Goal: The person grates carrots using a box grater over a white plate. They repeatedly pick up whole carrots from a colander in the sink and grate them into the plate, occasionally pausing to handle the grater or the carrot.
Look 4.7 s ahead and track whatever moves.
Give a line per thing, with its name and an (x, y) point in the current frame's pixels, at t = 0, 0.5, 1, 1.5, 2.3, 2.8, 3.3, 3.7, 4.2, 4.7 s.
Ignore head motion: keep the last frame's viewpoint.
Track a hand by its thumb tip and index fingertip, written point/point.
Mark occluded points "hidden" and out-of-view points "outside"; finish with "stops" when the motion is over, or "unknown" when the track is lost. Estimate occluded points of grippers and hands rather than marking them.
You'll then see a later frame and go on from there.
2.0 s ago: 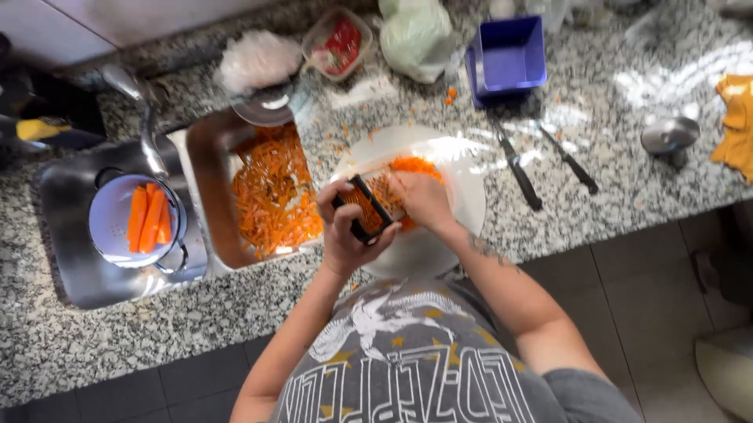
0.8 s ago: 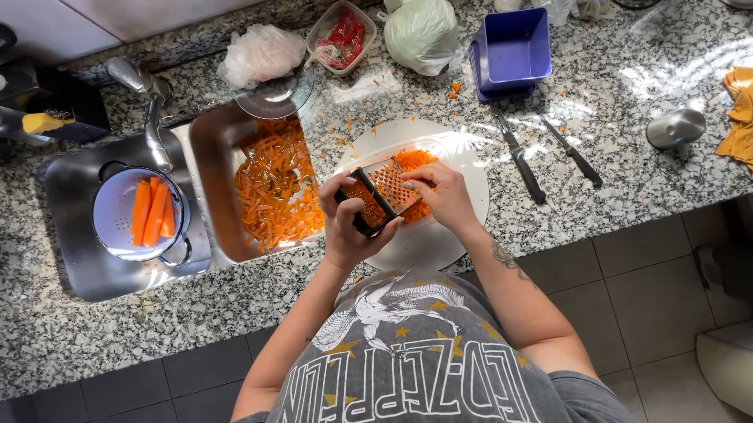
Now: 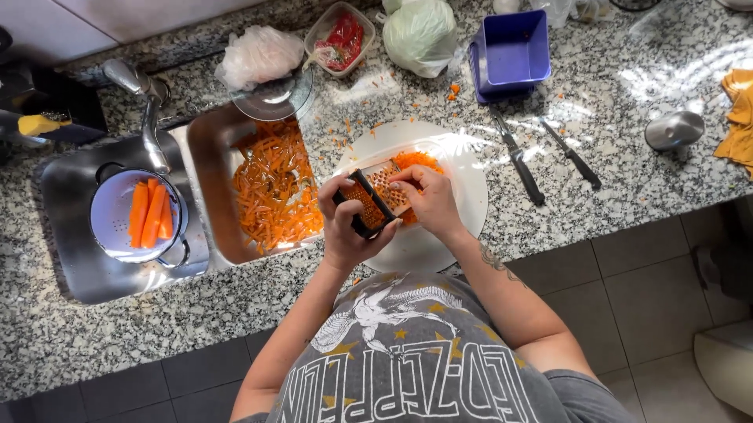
small carrot stub: (394, 186) (401, 186) (396, 182) (396, 181) (395, 189) (407, 188) (453, 127) (447, 109) stops
right hand: (394, 183)/(393, 181) (399, 182)/(399, 181) (395, 180)/(395, 180) (395, 181)/(398, 182) (399, 184)/(398, 184) (406, 184)/(406, 180) (443, 122)/(437, 111) (419, 189)/(392, 170) (401, 184)/(384, 162) (433, 191)/(413, 182)

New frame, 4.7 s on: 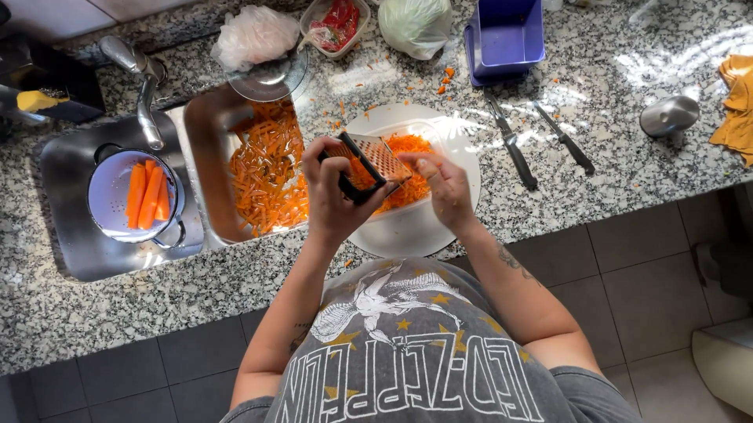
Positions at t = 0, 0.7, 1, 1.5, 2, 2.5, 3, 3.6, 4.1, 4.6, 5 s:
metal box grater with black handle: (368, 167) (324, 172) (366, 175) (356, 183) (351, 186) (351, 186) (351, 186) (351, 186) (363, 180) stops
large peeled carrot: (151, 196) (151, 196) (151, 196) (151, 196) (151, 196) (145, 195) (134, 194) (226, 163) (429, 158) (409, 163) (404, 157)
left hand: (385, 181)/(345, 174) (346, 199)/(292, 203) (381, 197)/(341, 184) (365, 231)/(323, 181) (186, 249)/(187, 245) (143, 181)/(147, 174) (122, 184)/(116, 164) (220, 196)/(182, 179) (388, 220)/(353, 168) (387, 199)/(343, 184) (386, 200)/(343, 186)
right hand: (419, 162)/(399, 154) (393, 193)/(386, 182) (419, 178)/(405, 155) (412, 162)/(402, 152) (390, 162)/(381, 150) (384, 160)/(394, 141) (394, 174)/(400, 148) (389, 136)/(379, 105) (444, 140)/(451, 143) (413, 145)/(425, 152) (410, 145)/(419, 152)

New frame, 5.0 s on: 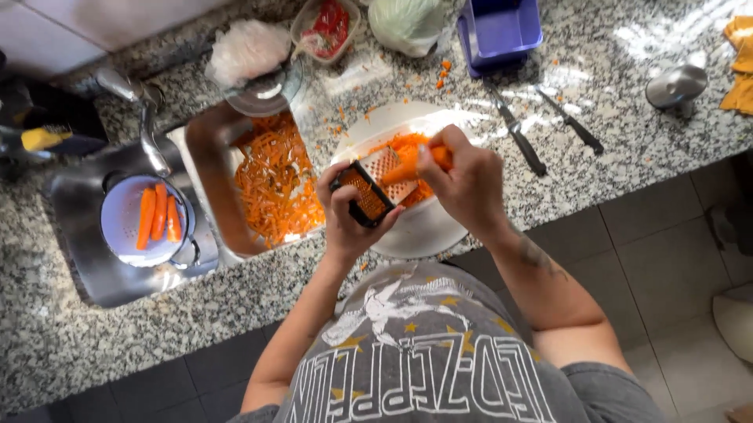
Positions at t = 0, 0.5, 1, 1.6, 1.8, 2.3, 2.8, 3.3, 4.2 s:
metal box grater with black handle: (372, 188) (367, 196) (368, 193) (370, 191) (369, 189) (368, 195) (360, 198) (364, 195) (369, 196)
left hand: (401, 210)/(357, 202) (388, 219)/(342, 213) (392, 215)/(347, 206) (396, 211)/(351, 203) (396, 212)/(351, 204) (394, 213)/(349, 205) (382, 218)/(335, 214) (389, 213)/(343, 209) (391, 211)/(346, 206)
right hand: (421, 155)/(431, 160) (412, 152)/(427, 154) (437, 151)/(441, 144) (400, 164)/(413, 148) (405, 170)/(416, 151) (414, 149)/(436, 132) (414, 145)/(445, 127) (405, 154)/(439, 135) (408, 150)/(432, 133)

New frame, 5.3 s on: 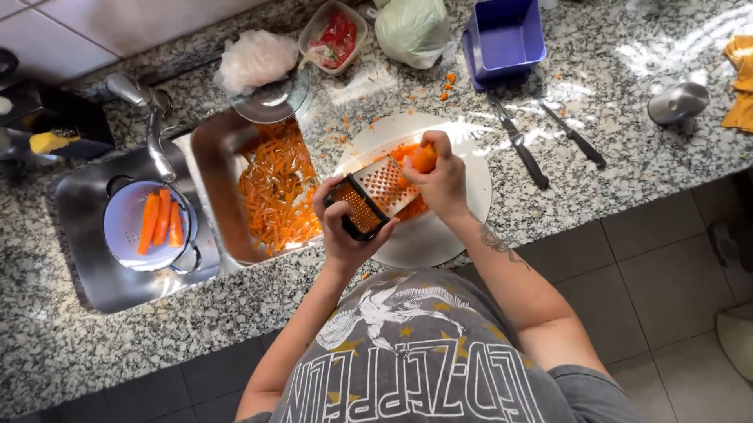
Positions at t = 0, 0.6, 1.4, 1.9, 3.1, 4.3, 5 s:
large peeled carrot: (419, 162) (418, 161) (409, 146) (391, 158) (410, 149) (405, 153) (419, 160)
right hand: (408, 165)/(426, 148) (401, 158)/(423, 142) (393, 153)/(416, 134) (376, 157)/(402, 136) (395, 152)/(413, 135) (386, 159)/(407, 142) (402, 164)/(421, 148)

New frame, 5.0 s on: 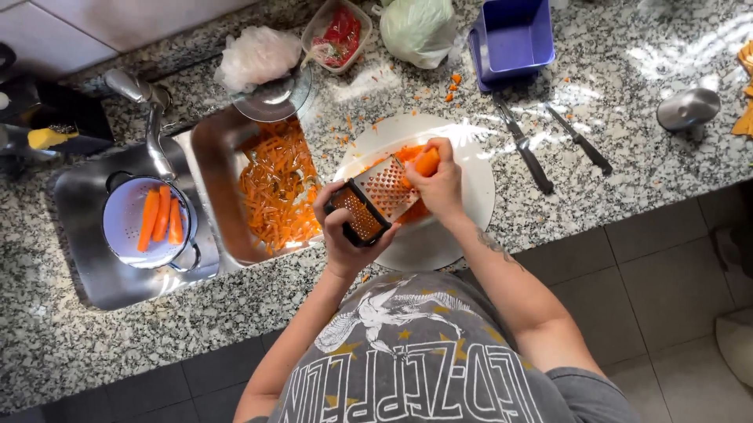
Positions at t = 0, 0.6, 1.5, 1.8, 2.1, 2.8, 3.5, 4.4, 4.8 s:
large peeled carrot: (421, 166) (421, 172) (392, 179) (386, 168) (401, 155) (403, 158) (415, 169) (408, 170) (413, 163)
right hand: (404, 169)/(424, 154) (398, 174)/(420, 162) (372, 174)/(390, 161) (370, 167)/(387, 157) (381, 161)/(395, 151) (384, 163)/(401, 153) (393, 175)/(407, 167) (386, 178)/(398, 171) (391, 168)/(403, 164)

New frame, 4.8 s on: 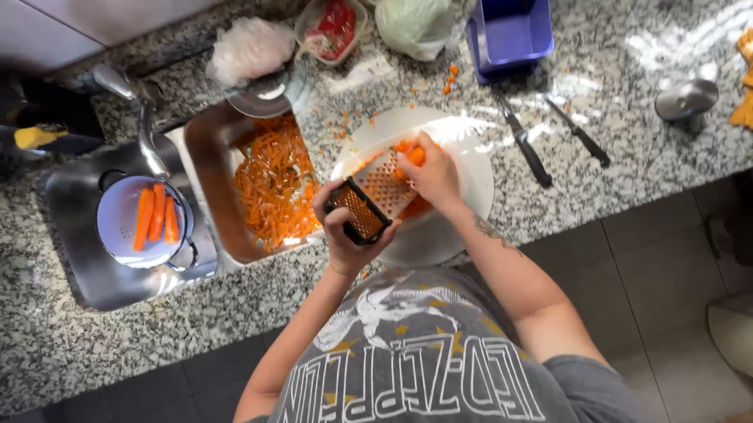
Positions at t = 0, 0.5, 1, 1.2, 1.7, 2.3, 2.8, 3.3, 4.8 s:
large peeled carrot: (413, 157) (394, 163) (399, 150) (385, 169) (401, 146) (389, 171) (411, 169) (404, 170) (380, 190)
right hand: (391, 162)/(403, 158) (376, 163)/(390, 158) (384, 153)/(394, 151) (373, 160)/(383, 156) (381, 159)/(393, 151) (371, 169)/(379, 163) (391, 171)/(402, 165) (386, 180)/(398, 171) (381, 166)/(395, 175)

